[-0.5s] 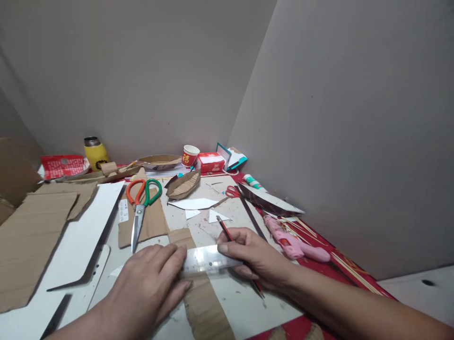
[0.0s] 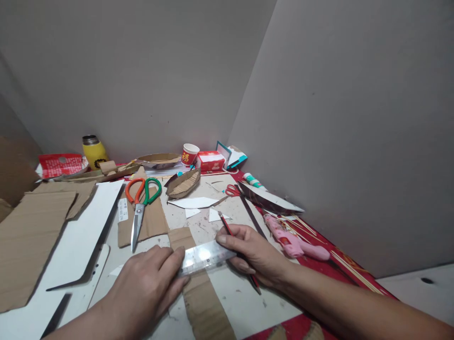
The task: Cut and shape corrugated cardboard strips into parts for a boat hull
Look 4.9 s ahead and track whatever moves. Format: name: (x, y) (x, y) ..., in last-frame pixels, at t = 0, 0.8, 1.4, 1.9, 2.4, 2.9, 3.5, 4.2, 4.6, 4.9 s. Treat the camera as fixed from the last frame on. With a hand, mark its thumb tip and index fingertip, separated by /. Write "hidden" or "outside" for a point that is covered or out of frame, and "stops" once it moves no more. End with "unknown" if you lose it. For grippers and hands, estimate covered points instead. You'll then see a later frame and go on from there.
clear plastic ruler: (196, 259) (187, 249) (180, 243) (177, 239) (174, 237) (174, 233) (174, 231) (176, 227) stops
red pencil: (239, 252) (242, 243) (242, 243) (242, 243) (244, 243) (242, 250) (232, 237) (241, 230) (235, 216) (231, 217)
left hand: (181, 276)/(187, 258) (174, 265)/(175, 248) (167, 258)/(170, 246) (163, 251)/(166, 242) (160, 247)/(163, 236) (162, 244)/(161, 234) (161, 242)/(160, 231) (162, 237)/(161, 225) (165, 237)/(164, 225) (165, 236)/(164, 224)
right hand: (216, 236)/(222, 246) (222, 222)/(231, 230) (224, 219)/(226, 229) (225, 219)/(227, 229) (233, 217)/(227, 233) (238, 215)/(227, 235) (226, 230)/(231, 232) (225, 233)/(230, 234) (216, 218)/(209, 221) (209, 220)/(212, 220)

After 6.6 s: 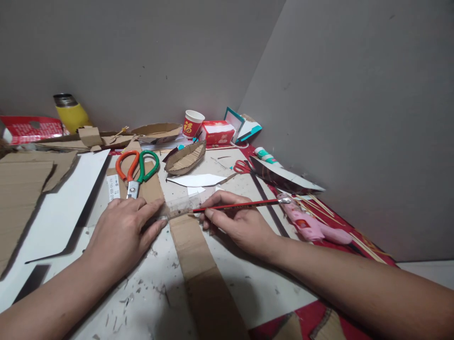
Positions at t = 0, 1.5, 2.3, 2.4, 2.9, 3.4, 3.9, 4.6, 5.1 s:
red pencil: (238, 206) (244, 199) (242, 200) (242, 200) (228, 208) stops
right hand: (204, 213)/(206, 214) (212, 205)/(211, 203) (208, 205)/(209, 204) (208, 206)/(205, 205) (197, 218)/(195, 216) stops

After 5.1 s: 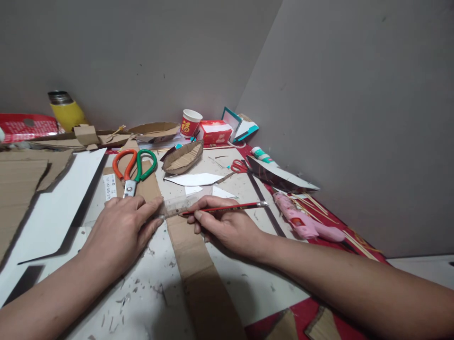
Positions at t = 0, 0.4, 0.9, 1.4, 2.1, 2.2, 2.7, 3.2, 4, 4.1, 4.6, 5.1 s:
clear plastic ruler: (172, 207) (172, 207) (171, 207) (183, 234) (189, 254) (189, 254) (190, 254) (188, 256) (189, 258) (189, 257) (188, 256) (174, 214)
red pencil: (223, 209) (225, 210) (239, 204) (269, 200) (278, 225) (279, 225) (288, 234) (295, 250) (299, 252) (298, 252) (297, 255) (293, 253)
left hand: (158, 217)/(161, 206) (158, 217)/(162, 205) (157, 217)/(159, 205) (169, 245)/(175, 225) (173, 267)/(186, 245) (175, 270)/(186, 246) (175, 271)/(184, 247) (171, 273)/(183, 246) (173, 274)/(183, 251) (173, 273)/(183, 252) (174, 275)/(185, 251) (157, 233)/(163, 211)
right hand: (194, 218)/(190, 217) (194, 220)/(191, 218) (202, 211)/(200, 210) (226, 203)/(217, 205) (242, 224)/(231, 225) (243, 224)/(231, 226) (244, 230)/(234, 229) (248, 248)/(232, 242) (248, 246)/(230, 239) (249, 247)/(231, 240) (245, 250)/(230, 244) (241, 246)/(226, 242)

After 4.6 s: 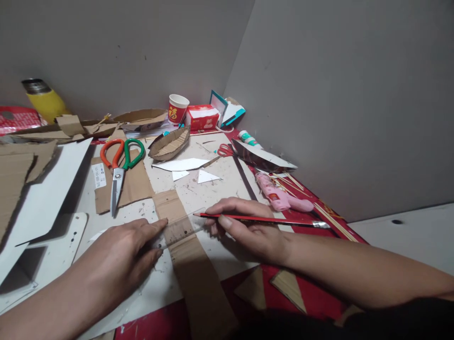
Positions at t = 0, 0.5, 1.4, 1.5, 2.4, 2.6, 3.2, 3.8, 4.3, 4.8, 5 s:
clear plastic ruler: (174, 231) (160, 196) (160, 196) (160, 196) (163, 198) (170, 215) (179, 240) stops
red pencil: (258, 219) (256, 218) (253, 217) (253, 216) (261, 219) (280, 231) (289, 244) (250, 245) (247, 248) (246, 246) (244, 244)
left hand: (160, 246)/(171, 228) (144, 213)/(151, 195) (141, 208)/(149, 191) (141, 208)/(149, 191) (143, 213)/(151, 193) (150, 236)/(160, 208) (157, 268)/(169, 235) (157, 265)/(169, 233) (159, 263)/(170, 234) stops
right hand: (218, 220)/(206, 216) (215, 217)/(204, 216) (214, 218)/(203, 216) (213, 217)/(202, 216) (220, 216)/(209, 215) (231, 224)/(218, 219) (237, 233)/(222, 230) (213, 251)/(201, 258) (211, 250)/(197, 256) stops

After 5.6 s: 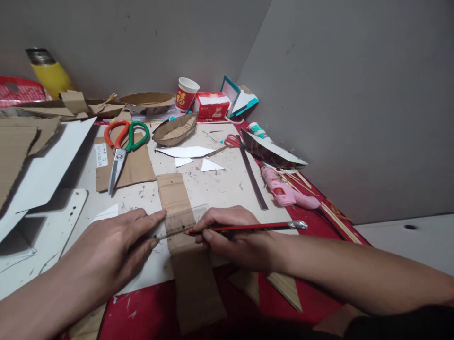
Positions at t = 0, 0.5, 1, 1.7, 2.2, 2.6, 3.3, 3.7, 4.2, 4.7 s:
clear plastic ruler: (175, 223) (175, 223) (176, 223) (176, 221) (175, 221) (174, 223) (152, 205) (149, 200) (168, 221) (167, 227)
red pencil: (244, 228) (243, 225) (244, 224) (247, 222) (242, 220) (256, 221) (222, 284) (230, 277) (297, 235) (268, 234)
long corrugated cardboard strip: (185, 241) (185, 241) (185, 241) (185, 241) (185, 241) (185, 241) (168, 214) (164, 210) (168, 207) (168, 207)
left hand: (155, 239)/(169, 218) (155, 238)/(169, 217) (155, 238)/(168, 220) (157, 233)/(169, 219) (152, 236)/(166, 220) (154, 237)/(166, 215) (131, 223)/(138, 197) (126, 228)/(132, 198) (140, 245)/(154, 213) (145, 247)/(156, 221)
right hand: (204, 235)/(193, 239) (205, 231)/(193, 236) (205, 233)/(194, 238) (209, 230)/(197, 238) (207, 229)/(195, 233) (213, 220)/(195, 221) (197, 280)/(178, 267) (199, 266)/(176, 254) (246, 233)/(212, 222) (218, 224)/(204, 225)

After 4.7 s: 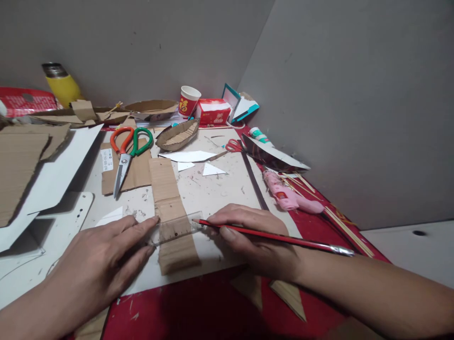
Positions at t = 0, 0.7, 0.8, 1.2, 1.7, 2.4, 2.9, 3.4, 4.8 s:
clear plastic ruler: (170, 230) (171, 229) (171, 229) (171, 230) (170, 229) (170, 231) (169, 231) (169, 231) (207, 164)
red pencil: (268, 236) (255, 258) (254, 258) (240, 256) (240, 259) (240, 262) (240, 261) (256, 256) (269, 190)
left hand: (149, 249)/(159, 223) (148, 248)/(161, 222) (148, 247)/(161, 222) (149, 245)/(161, 219) (148, 245)/(161, 221) (149, 244)/(161, 222) (148, 243)/(161, 221) (145, 243)/(158, 223) (151, 164)/(147, 157)
right hand: (219, 227)/(205, 227) (212, 255)/(196, 250) (209, 255)/(194, 250) (200, 252)/(186, 248) (199, 254)/(186, 250) (199, 257)/(186, 255) (199, 255)/(185, 252) (211, 251)/(195, 243) (232, 175)/(232, 188)

